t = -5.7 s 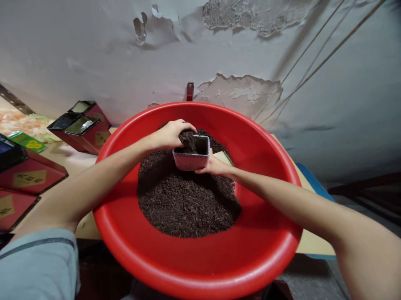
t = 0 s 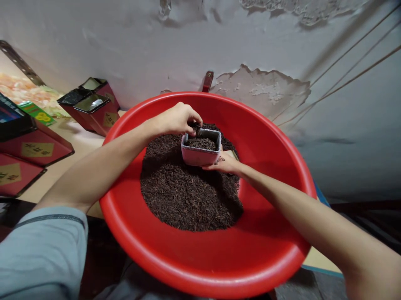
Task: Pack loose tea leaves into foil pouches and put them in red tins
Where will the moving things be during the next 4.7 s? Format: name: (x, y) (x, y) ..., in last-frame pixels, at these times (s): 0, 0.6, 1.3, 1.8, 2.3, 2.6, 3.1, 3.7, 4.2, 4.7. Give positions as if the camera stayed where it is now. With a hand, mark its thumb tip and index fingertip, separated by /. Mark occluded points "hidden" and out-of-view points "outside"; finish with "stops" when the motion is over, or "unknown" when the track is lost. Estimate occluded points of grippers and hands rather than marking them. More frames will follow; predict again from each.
loose dark tea leaves: (195, 128) (187, 194) (180, 130) (188, 193) stops

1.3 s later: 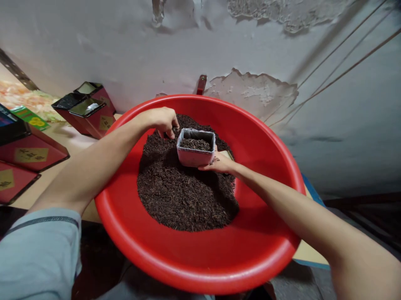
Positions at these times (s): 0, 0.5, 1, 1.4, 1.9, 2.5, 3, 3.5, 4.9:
loose dark tea leaves: (175, 132) (185, 193) stops
left hand: (173, 140)/(178, 134) (205, 128)/(212, 118) (193, 147)/(199, 150) (200, 145)/(208, 146) (189, 139)/(191, 143) (194, 140)/(210, 150) (185, 137)/(194, 142) (183, 138)/(184, 143) unknown

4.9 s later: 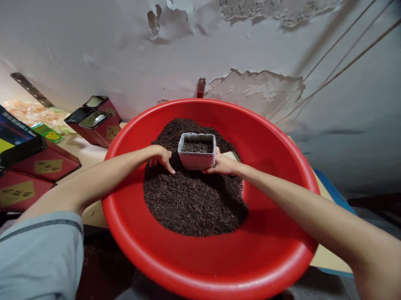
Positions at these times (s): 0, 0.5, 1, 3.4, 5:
right hand: (203, 174)/(200, 157) (201, 163)/(207, 136) (199, 133)/(192, 127) (207, 175)/(204, 150) (206, 175)/(202, 154)

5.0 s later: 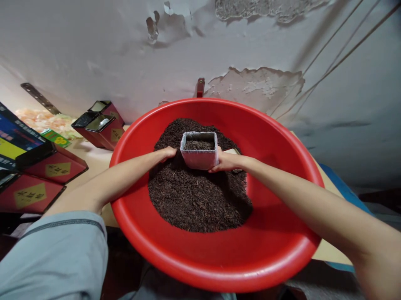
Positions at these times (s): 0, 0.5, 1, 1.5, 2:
loose dark tea leaves: (197, 194) (197, 194) (172, 135) (194, 129) (197, 196)

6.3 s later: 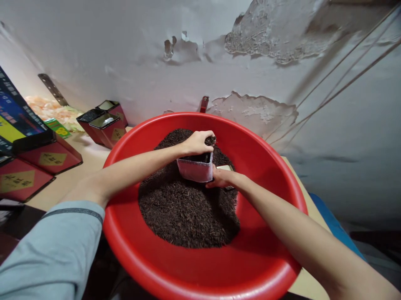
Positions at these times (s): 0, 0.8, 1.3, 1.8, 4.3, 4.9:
loose dark tea leaves: (210, 141) (186, 208) (166, 154) (189, 142) (176, 201) (204, 145)
left hand: (209, 148)/(215, 143) (179, 168)/(174, 169) (178, 148)/(174, 154) (190, 132)/(193, 132) unknown
right hand: (207, 188)/(202, 171) (221, 169)/(213, 154) (220, 166)/(217, 158) (219, 163)/(215, 153) (199, 177)/(197, 150) (224, 146)/(218, 133)

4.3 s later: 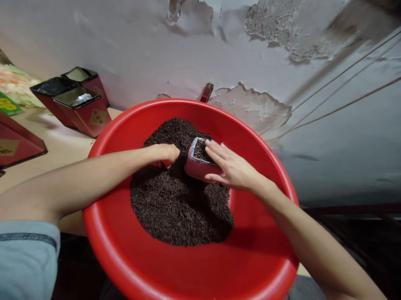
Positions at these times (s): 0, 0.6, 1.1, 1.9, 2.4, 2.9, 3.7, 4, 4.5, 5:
translucent plastic liner pouch: (199, 163) (209, 164) (209, 164) (204, 164) (205, 162) (208, 158) (220, 143) (221, 143) (225, 156) (221, 151)
loose dark tea leaves: (179, 203) (211, 141) (180, 205) stops
right hand: (204, 177)/(202, 146) (236, 146)/(229, 130) (219, 161)/(215, 138) (206, 166)/(200, 152) (220, 166)/(217, 158) unknown

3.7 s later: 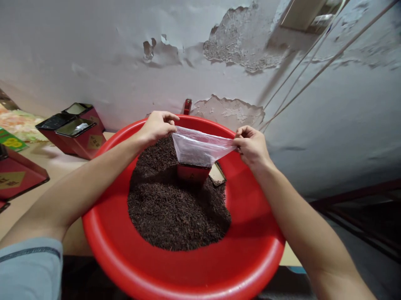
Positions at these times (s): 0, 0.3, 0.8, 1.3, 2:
translucent plastic liner pouch: (198, 147) (197, 147) (200, 156) (198, 153) (201, 150)
left hand: (175, 132)/(180, 122) (173, 125)/(176, 119) (187, 149)/(193, 151) (197, 131)/(202, 132) (206, 127)/(207, 129)
right hand: (232, 143)/(238, 135) (232, 140)/(228, 136) (205, 137)/(199, 141) (217, 137)/(206, 140) (229, 149)/(225, 140)

